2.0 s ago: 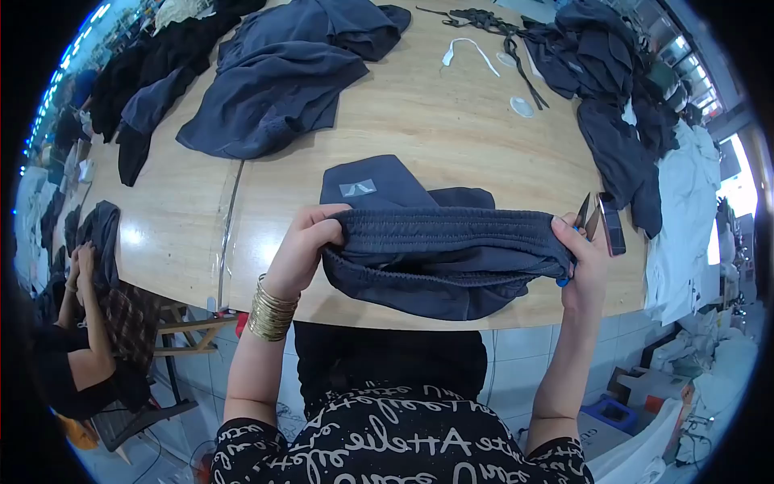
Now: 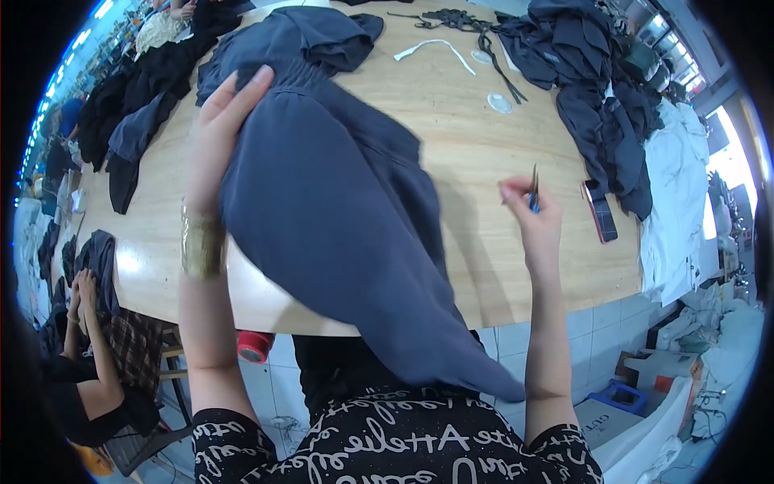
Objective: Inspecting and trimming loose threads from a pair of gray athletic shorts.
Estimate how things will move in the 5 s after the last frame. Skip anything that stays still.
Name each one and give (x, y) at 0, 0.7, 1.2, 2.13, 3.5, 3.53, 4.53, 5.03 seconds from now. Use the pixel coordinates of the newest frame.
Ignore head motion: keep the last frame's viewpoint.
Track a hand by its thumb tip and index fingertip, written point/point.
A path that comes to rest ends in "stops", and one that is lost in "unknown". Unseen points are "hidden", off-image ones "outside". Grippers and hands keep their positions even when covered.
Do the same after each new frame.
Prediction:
blue-handled thread snips: (533, 194) (528, 217) (516, 233) (487, 248) (438, 274) stops
left hand: (258, 98)/(260, 78) (314, 233)/(313, 205) (389, 278)/(385, 272) (359, 271)/(357, 233) (400, 258)/(395, 245) stops
right hand: (499, 198)/(498, 190) (511, 219)/(518, 214) (497, 227)/(499, 224) (464, 237)/(453, 223) (424, 278)/(439, 262) stops

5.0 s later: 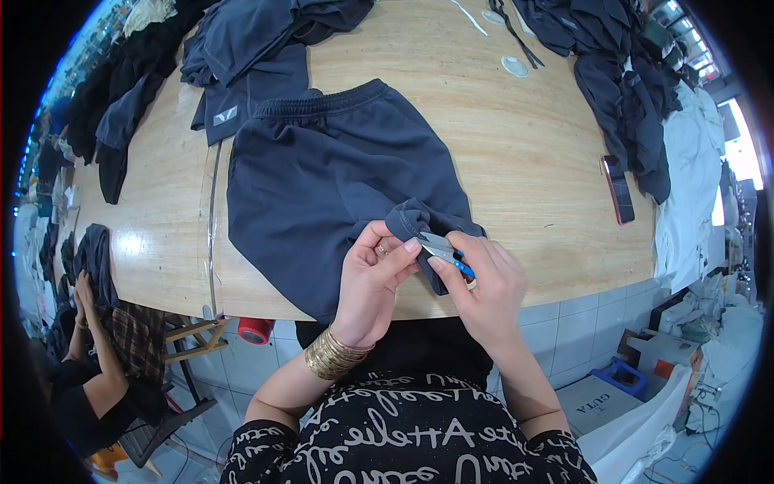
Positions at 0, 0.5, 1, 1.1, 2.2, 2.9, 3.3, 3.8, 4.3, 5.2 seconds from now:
gray athletic shorts: (339, 184) (339, 184) (339, 184) (339, 183) (342, 184) (331, 191) (316, 192) (317, 191) (319, 192) (323, 189)
blue-handled thread snips: (447, 254) (449, 252) (454, 255) (448, 254) (509, 247) (413, 192) (455, 243) (434, 254) (425, 256) (447, 246)
left hand: (410, 242)/(408, 228) (409, 239)/(408, 227) (405, 238)/(406, 227) (405, 239)/(406, 229) (405, 244)/(409, 229) (406, 245)/(447, 252) (345, 222)/(364, 211) (388, 257)/(373, 232) (388, 258)/(374, 237) (393, 253)/(376, 233)
right hand: (436, 257)/(452, 240) (437, 253)/(453, 241) (439, 256)/(455, 241) (436, 258)/(452, 241) (478, 232)/(483, 217) (394, 211)/(408, 203) (432, 233)/(433, 251) (417, 265)/(438, 238) (411, 268)/(430, 241) (424, 250)/(442, 237)

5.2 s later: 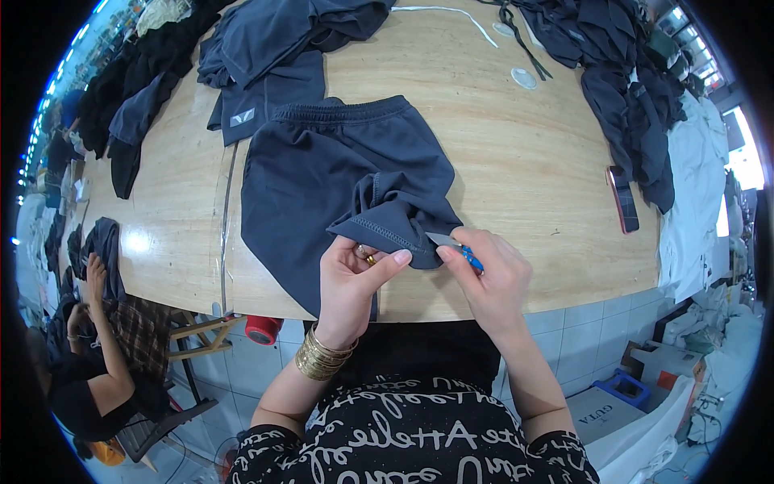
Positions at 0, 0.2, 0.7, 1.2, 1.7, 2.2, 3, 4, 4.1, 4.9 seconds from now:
gray athletic shorts: (341, 191) (341, 192) (335, 202) (331, 205) (343, 210) (350, 199) (388, 189) (398, 203) (402, 199) (392, 193)
blue-handled thread snips: (458, 249) (445, 259) (475, 223) (425, 260) (467, 238) (438, 256) (434, 199) (484, 274) (507, 273) (497, 259)
left hand: (407, 254)/(392, 235) (408, 258)/(392, 238) (298, 180)/(286, 149) (372, 281)/(367, 277) (370, 241)/(384, 246) (399, 264)/(389, 264) (386, 218)/(387, 238) (441, 231)/(444, 212) (457, 236)/(460, 214) (465, 252)/(461, 213)
right hand: (437, 253)/(454, 240) (431, 263)/(450, 247) (454, 223)/(457, 204) (396, 271)/(404, 263) (442, 253)/(435, 247) (410, 267)/(410, 246) (411, 208)/(419, 186) (464, 277)/(475, 269) (487, 275)/(500, 261) (482, 264)/(503, 252)

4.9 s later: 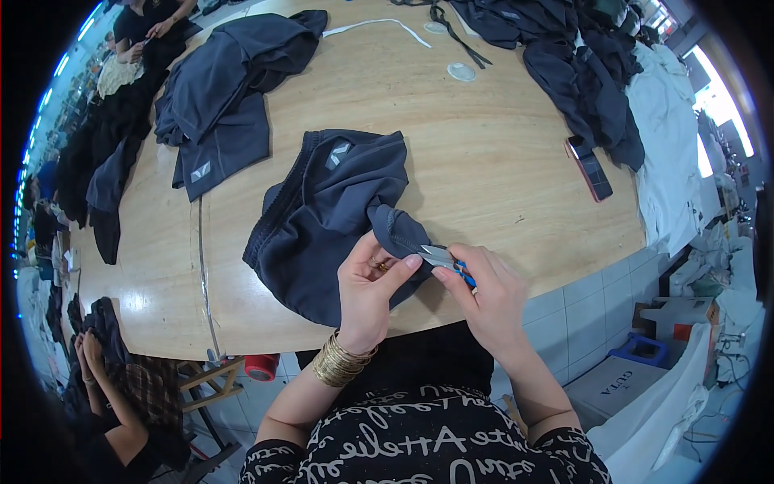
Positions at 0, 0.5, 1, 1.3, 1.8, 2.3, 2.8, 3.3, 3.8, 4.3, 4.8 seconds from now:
gray athletic shorts: (329, 221) (331, 222) (331, 222) (331, 222) (331, 222) (337, 223) (342, 223) (351, 228) (360, 225) (369, 217) (355, 223)
blue-handled thread snips: (450, 263) (450, 265) (452, 265) (451, 264) (451, 266) (452, 267) (480, 218) (385, 200) (364, 283) (345, 302) (412, 318)
right hand: (435, 270)/(454, 254) (436, 271)/(455, 255) (437, 269)/(452, 258) (437, 270)/(453, 255) (438, 274)/(454, 255) (440, 271)/(453, 258) (456, 222)/(458, 199) (369, 211)/(380, 199) (356, 288)/(359, 265) (360, 290)/(357, 281) (411, 307)/(403, 291)

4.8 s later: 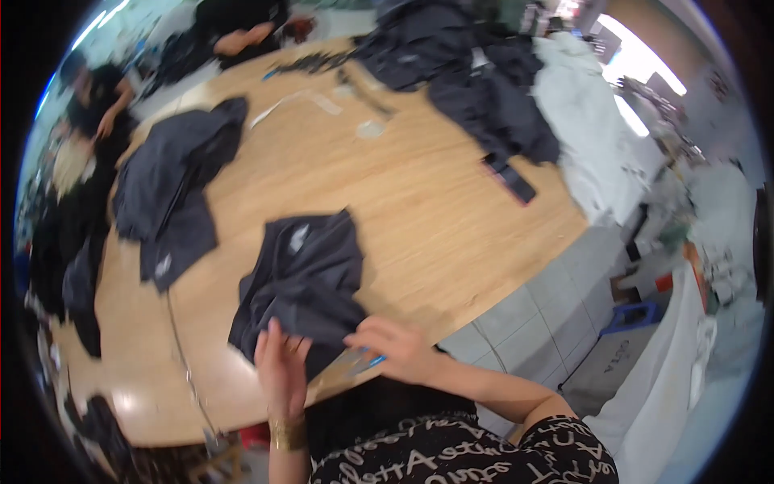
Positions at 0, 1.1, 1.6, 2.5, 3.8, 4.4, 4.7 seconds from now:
gray athletic shorts: (300, 290) (288, 299) (289, 299) (294, 304) (315, 301) (330, 295) (332, 295)
blue-handled thread snips: (369, 361) (386, 335) (366, 330) (397, 298) (463, 243) (462, 251) (451, 217)
left hand: (267, 331)/(275, 331) (319, 333)/(314, 311) (322, 333)/(317, 312) (360, 351)/(354, 334) (250, 335)/(246, 333) (257, 325)/(248, 321) (267, 319)/(262, 311)
right hand: (367, 351)/(354, 339) (371, 344)/(367, 318) (360, 340)/(362, 320) (375, 311)/(380, 287) (443, 245)/(445, 242) (444, 255)/(447, 257) (434, 232)/(426, 223)

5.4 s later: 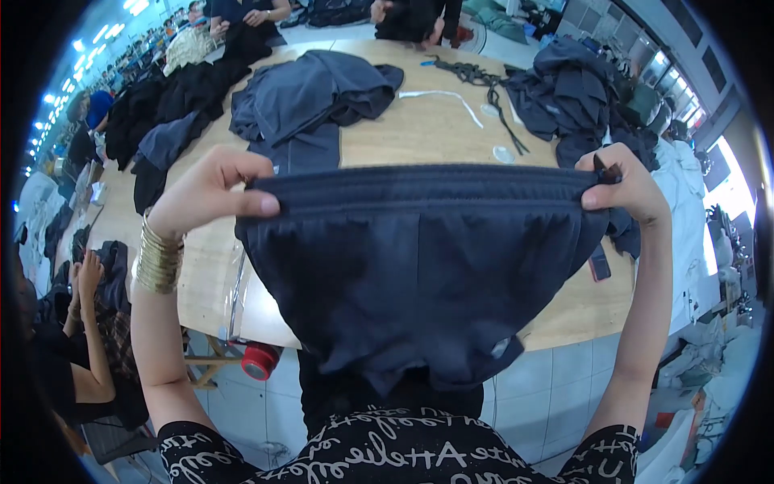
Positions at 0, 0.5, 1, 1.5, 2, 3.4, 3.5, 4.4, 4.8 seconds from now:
gray athletic shorts: (417, 266) (444, 221) (442, 248) (431, 240) (427, 250) (390, 112) (387, 143) (383, 205) (384, 206)
blue-handled thread snips: (606, 174) (664, 167) (672, 171) (656, 169) (614, 179) (601, 132) (550, 221) (416, 255) (397, 256)
left hand: (275, 207)/(261, 206) (270, 141)/(244, 163) (264, 158)/(246, 171) (274, 175)/(251, 180) (309, 214)/(286, 218) (261, 85)/(271, 63) (264, 179)/(273, 165) (373, 273)/(374, 271) (369, 260)/(380, 272)
right hand: (578, 203)/(598, 193) (640, 184)/(632, 161) (648, 188)/(644, 169) (629, 181)/(628, 174) (593, 207)/(589, 180) (589, 115)/(580, 92) (553, 201)/(532, 177) (399, 257)/(398, 243) (384, 258)/(387, 248)

